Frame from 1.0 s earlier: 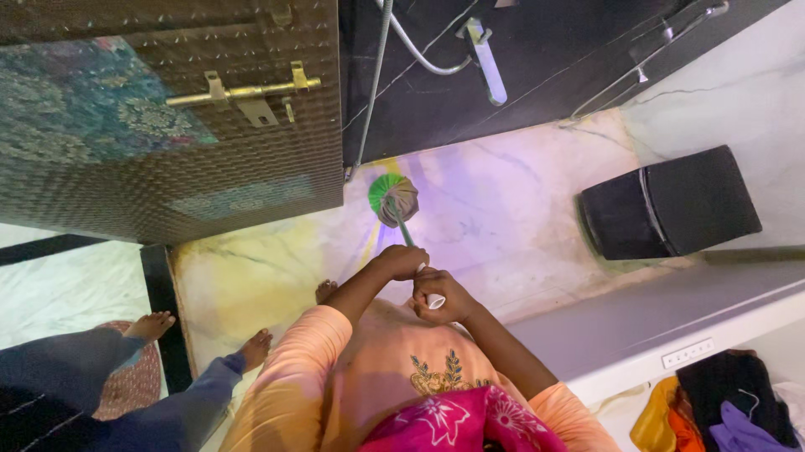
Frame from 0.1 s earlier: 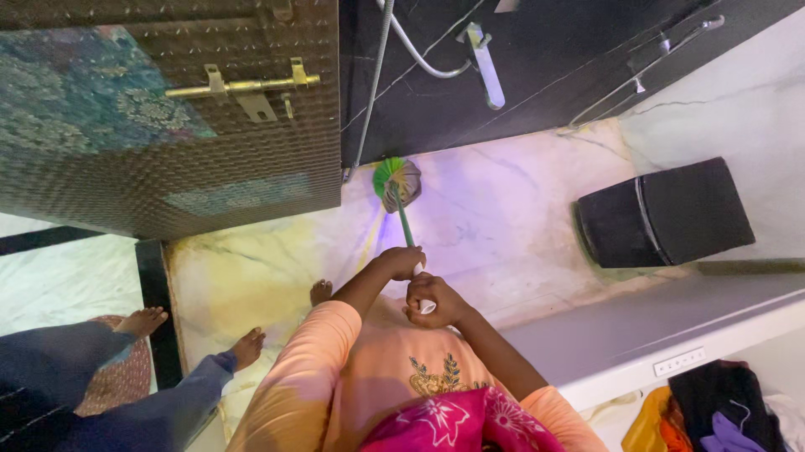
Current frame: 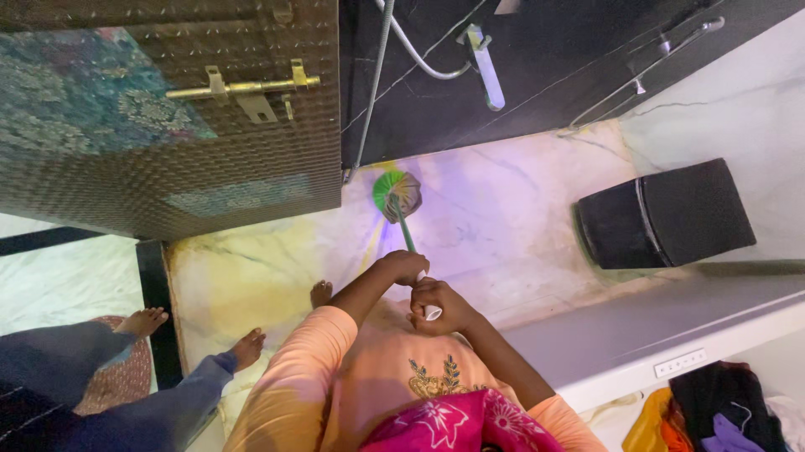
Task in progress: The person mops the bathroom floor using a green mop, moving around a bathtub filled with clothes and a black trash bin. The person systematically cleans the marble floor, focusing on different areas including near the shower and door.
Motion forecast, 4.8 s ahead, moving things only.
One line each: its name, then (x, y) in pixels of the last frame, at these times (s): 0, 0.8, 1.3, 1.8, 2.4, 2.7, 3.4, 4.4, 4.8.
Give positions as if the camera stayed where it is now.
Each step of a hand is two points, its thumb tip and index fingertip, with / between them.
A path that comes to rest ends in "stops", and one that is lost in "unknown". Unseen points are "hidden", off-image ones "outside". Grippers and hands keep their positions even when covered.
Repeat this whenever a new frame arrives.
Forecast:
green mop with gray cloth: (402, 220) (409, 221) (414, 226) (419, 223) (427, 212) (428, 218) (436, 215) (443, 228) (445, 220)
left hand: (414, 285)/(420, 275) (424, 279)/(426, 272) (424, 284)/(429, 279) (427, 286)/(428, 279) (444, 272)/(445, 254) (446, 277)/(443, 263) (456, 271)/(452, 261) (461, 288)/(456, 280) (466, 272)/(461, 263)
right hand: (413, 317)/(428, 313) (419, 311)/(433, 308) (429, 316)/(445, 312) (433, 317)/(448, 313) (440, 300)/(454, 297) (444, 311)/(456, 306) (459, 301)/(473, 299) (477, 319)/(490, 314) (473, 303)/(486, 299)

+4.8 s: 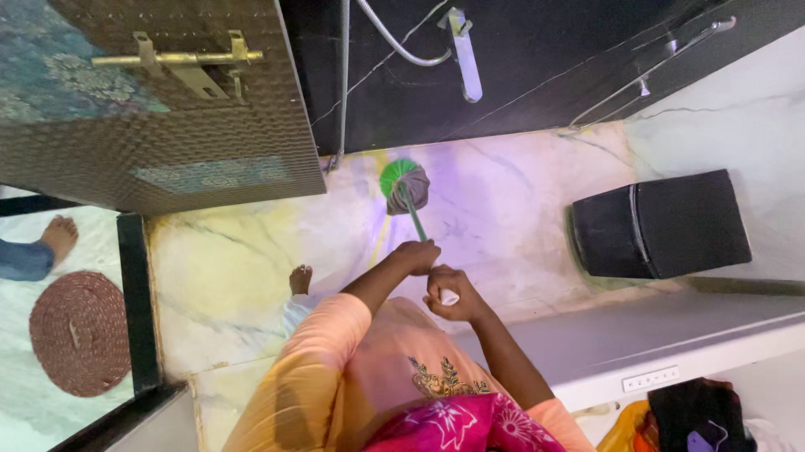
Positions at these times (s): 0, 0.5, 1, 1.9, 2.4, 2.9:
green mop with gray cloth: (414, 215) (392, 244) (393, 243) (379, 250) (375, 239) (380, 224)
left hand: (436, 270)/(432, 260) (423, 308)/(418, 301) (418, 282)/(415, 280) (406, 297)/(404, 290) (401, 287)/(400, 279) (405, 269)/(403, 261)
right hand: (428, 303)/(441, 300) (429, 350)/(444, 344) (421, 314)/(432, 312) (409, 344)/(422, 338) (400, 333)/(413, 327) (398, 314)/(411, 311)

